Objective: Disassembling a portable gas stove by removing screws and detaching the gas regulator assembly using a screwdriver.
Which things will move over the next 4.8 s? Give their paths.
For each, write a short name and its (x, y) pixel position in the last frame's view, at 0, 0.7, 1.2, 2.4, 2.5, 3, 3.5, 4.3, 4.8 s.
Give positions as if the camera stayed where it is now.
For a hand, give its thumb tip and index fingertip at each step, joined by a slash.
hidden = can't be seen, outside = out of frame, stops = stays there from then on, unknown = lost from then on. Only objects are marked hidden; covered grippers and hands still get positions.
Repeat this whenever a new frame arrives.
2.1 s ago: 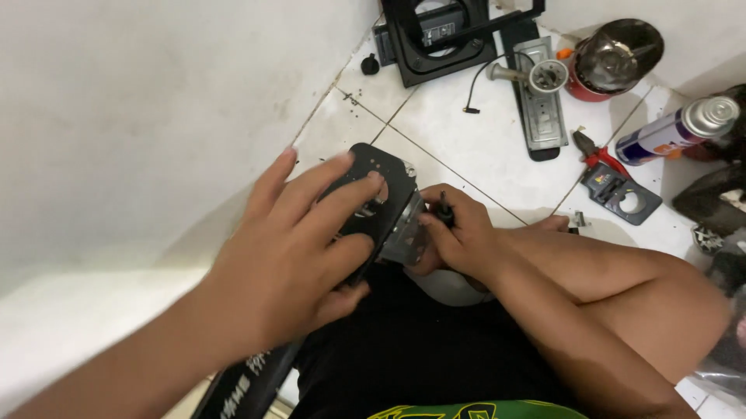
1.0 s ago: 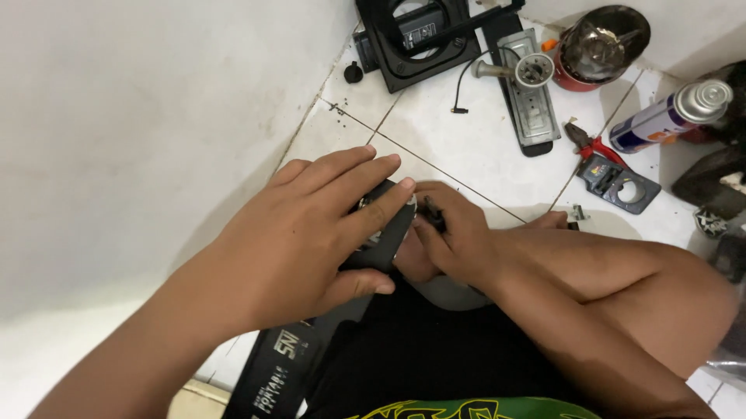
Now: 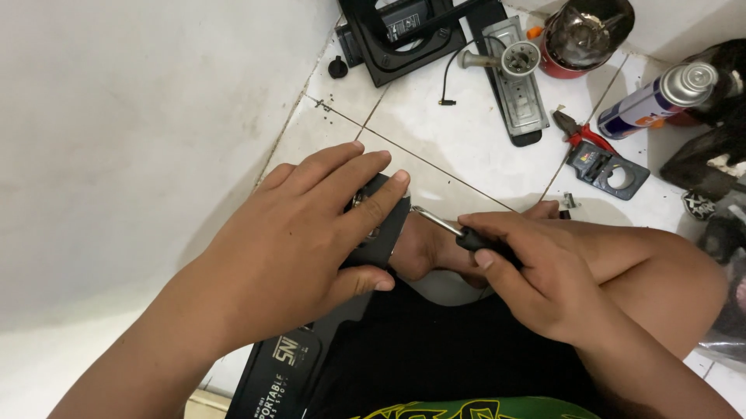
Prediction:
black stove front panel: (303, 338) (300, 337) (301, 340) (301, 347) (300, 347) (300, 349) (293, 347) (289, 338) (328, 274)
metal tray with gas regulator: hidden hidden hidden hidden hidden hidden hidden (373, 204) (355, 207)
black-handled screwdriver: (472, 239) (471, 237) (477, 229) (444, 223) (445, 222) (489, 227) (453, 232) (411, 243) (395, 257)
small screw: (413, 208) (410, 208) (414, 211) (419, 218) (420, 218) hidden hidden hidden (359, 233)
left hand: (386, 285)/(400, 179) (385, 283)/(398, 178) (392, 287)/(403, 180) (397, 292)/(409, 185) (399, 293)/(410, 184) (399, 297)/(410, 189) (385, 289)/(398, 185) (359, 307)/(366, 194) (347, 319)/(358, 217)
right hand: (485, 260)/(469, 218) (487, 255)/(458, 224) (487, 241)/(475, 216) (461, 251)/(446, 206) (476, 254)/(443, 202) (448, 245)/(448, 213) (422, 227)/(420, 215) (388, 245)/(388, 226) (371, 255)/(371, 240)

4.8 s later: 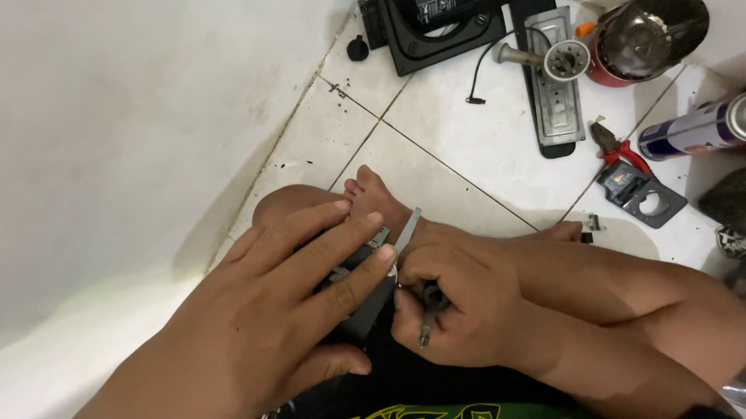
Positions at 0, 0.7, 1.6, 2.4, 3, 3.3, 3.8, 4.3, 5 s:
black stove front panel: (356, 320) (355, 318) (351, 319) (298, 372) (307, 389) (306, 386) (302, 389) (300, 390) (309, 367)
metal tray with gas regulator: (390, 241) (391, 238) (375, 227) (413, 269) (387, 271) (386, 271) (386, 272) (382, 270) (385, 247)
black-handled screwdriver: (432, 303) (452, 295) (381, 113) (509, 290) (487, 331) (485, 336) (485, 341) (490, 345) (497, 334)
small screw: (399, 285) (416, 282) hidden hidden hidden hidden hidden hidden hidden
small screw: hidden hidden hidden hidden (414, 311) (412, 316) (410, 320) (405, 338) (412, 315)
left hand: (375, 372)/(394, 256) (373, 372)/(389, 258) (349, 322)/(388, 269) (391, 314)/(414, 197) (357, 327)/(426, 216) (356, 330)/(426, 216) (356, 335)/(427, 218) (357, 334)/(425, 218) (380, 299)/(394, 150)
right hand: (402, 292)/(406, 283) (418, 293)/(427, 283) (370, 113)/(365, 114) (522, 323)/(528, 281) (495, 357)/(489, 318) (494, 363)/(486, 321) (498, 368)/(489, 329) (497, 366)/(491, 314) (515, 371)/(489, 305)

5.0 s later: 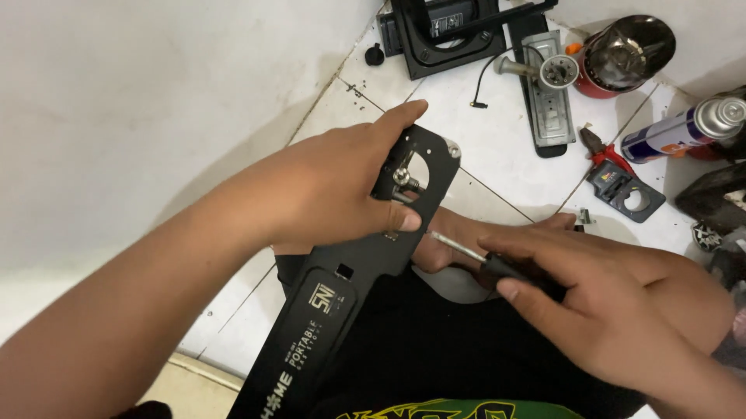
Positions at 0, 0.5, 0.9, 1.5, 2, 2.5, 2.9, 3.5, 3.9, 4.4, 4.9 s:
metal tray with gas regulator: (404, 183) (407, 176) (405, 177) (406, 183) (412, 187) (413, 192) (409, 186) (401, 188) (395, 186) (419, 194) (419, 190)
black-handled screwdriver: (497, 267) (484, 250) (491, 255) (486, 249) (495, 254) (471, 257) (487, 256) (482, 256) (495, 267) (484, 259) (476, 236)
small screw: (429, 233) (431, 224) (429, 223) (430, 233) (434, 234) (433, 242) (432, 236) (426, 237) (420, 235) (411, 221) (410, 210)
left hand: (399, 226)/(415, 102) (404, 217)/(419, 105) (404, 217)/(415, 103) (402, 224)/(416, 106) (408, 229)/(419, 113) (407, 234)/(419, 113) (406, 231)/(422, 112) (400, 230)/(411, 108) (391, 220)/(399, 104) (377, 206)/(371, 90) (371, 200)/(369, 86)
right hand: (512, 297)/(489, 242) (516, 283)/(484, 228) (495, 276)/(479, 232) (505, 254)/(487, 230) (510, 279)/(491, 251) (521, 293)/(487, 251) (529, 278)/(492, 240) (517, 287)/(479, 245) (523, 303)/(485, 247) (514, 289)/(484, 251) (512, 265)/(488, 224)

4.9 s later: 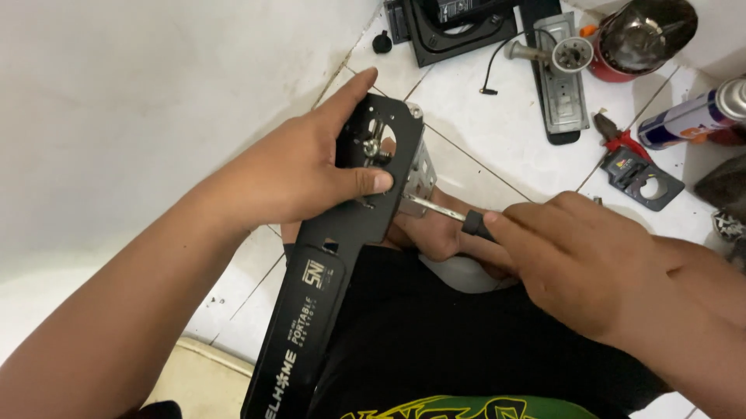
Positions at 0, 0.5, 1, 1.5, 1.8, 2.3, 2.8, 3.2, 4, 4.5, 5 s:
black stove front panel: (322, 265) (321, 271) (321, 271) (323, 274) (318, 268) (302, 270) (299, 216) (300, 222) (313, 266) (288, 269) (400, 186)
metal tray with gas regulator: (418, 177) (417, 185) (386, 164) (388, 166) (413, 194) (386, 184) (369, 173) (364, 175) (378, 220) (373, 218) (459, 190)
black-handled screwdriver: (478, 225) (483, 223) (505, 232) (451, 215) (432, 244) (444, 102) (382, 98) (431, 93) (426, 192) (454, 190) (575, 183)
left hand: (369, 186)/(368, 70) (380, 198)/(377, 79) (381, 197)/(374, 76) (383, 200)/(377, 75) (376, 196)/(373, 72) (335, 238)/(329, 112) (321, 236)/(312, 150) (327, 246)/(315, 139) (341, 281)/(326, 166) (334, 310)/(299, 151) (400, 273)/(463, 70)
right hand: (514, 255)/(489, 212) (503, 236)/(493, 213) (488, 253)/(493, 211) (417, 224)/(419, 220) (413, 232)/(424, 213) (432, 117)/(434, 117) (378, 107)/(383, 113) (420, 110)/(417, 111) (417, 222)/(415, 203) (432, 215)/(436, 195) (548, 190)/(559, 170)

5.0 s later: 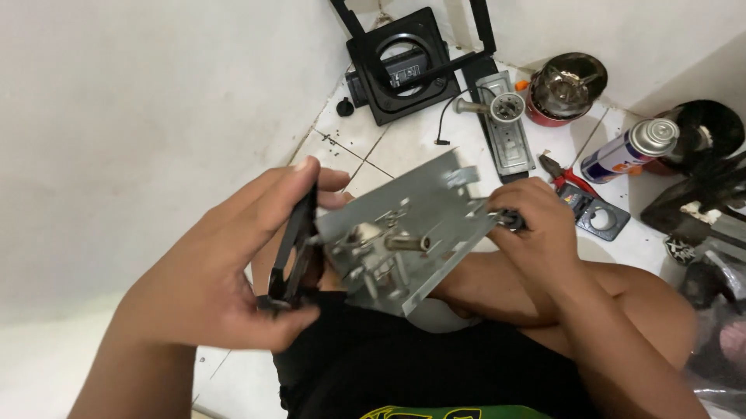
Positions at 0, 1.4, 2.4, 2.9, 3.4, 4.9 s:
black stove front panel: (296, 254) (333, 232) (327, 234) (327, 235) (329, 226) (330, 226)
metal tray with gas regulator: (408, 233) (438, 208) (431, 239) (429, 233) (424, 233) (455, 221)
black-handled screwdriver: (508, 219) (535, 219) (533, 225) (524, 222) (523, 221) (552, 213)
left hand: (318, 323)/(319, 168) (353, 258)/(341, 164) (357, 296)/(306, 196) (329, 271)/(326, 256) (327, 261)/(328, 243) (350, 271)/(333, 246)
right hand: (487, 227)/(491, 209) (521, 219)/(523, 197) (515, 231)/(514, 213) (510, 233)/(508, 210) (506, 231)/(506, 207) (538, 226)/(536, 201)

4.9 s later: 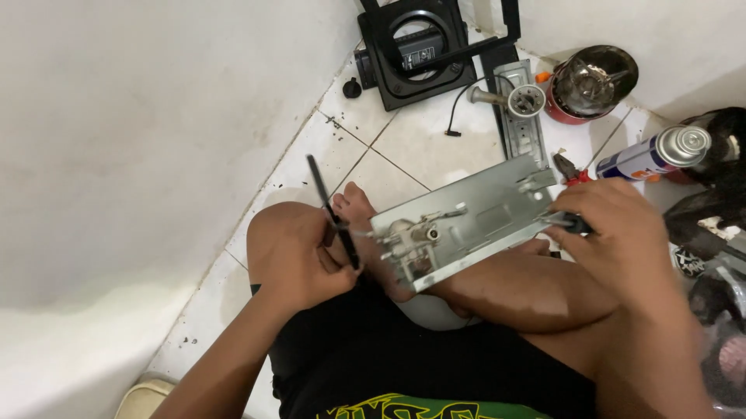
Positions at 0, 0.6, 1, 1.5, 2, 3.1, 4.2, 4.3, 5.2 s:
black stove front panel: (335, 219) (600, 134) (580, 150) (628, 108) (596, 80) (606, 73) (626, 64) (647, 71) (647, 71)
metal tray with gas regulator: (466, 221) (635, 151) (725, 120) (738, 117) (743, 106) (697, 108) (697, 111) (702, 111) (612, 142)
black-handled screwdriver: (571, 222) (722, 207) outside outside outside outside outside outside (667, 191)
left hand: (353, 268)/(337, 240) (428, 153)/(451, 75) (511, 163)/(534, 146) (563, 133)/(577, 114) (614, 100)/(616, 97) (570, 137)/(574, 126) (557, 113)/(584, 72) (538, 126)/(552, 97) (338, 142)/(336, 131)
right hand: (554, 234)/(556, 208) (693, 205)/(722, 190) outside outside outside (724, 177)/outside (722, 179)/outside (722, 179)/outside (652, 189)/(670, 175)

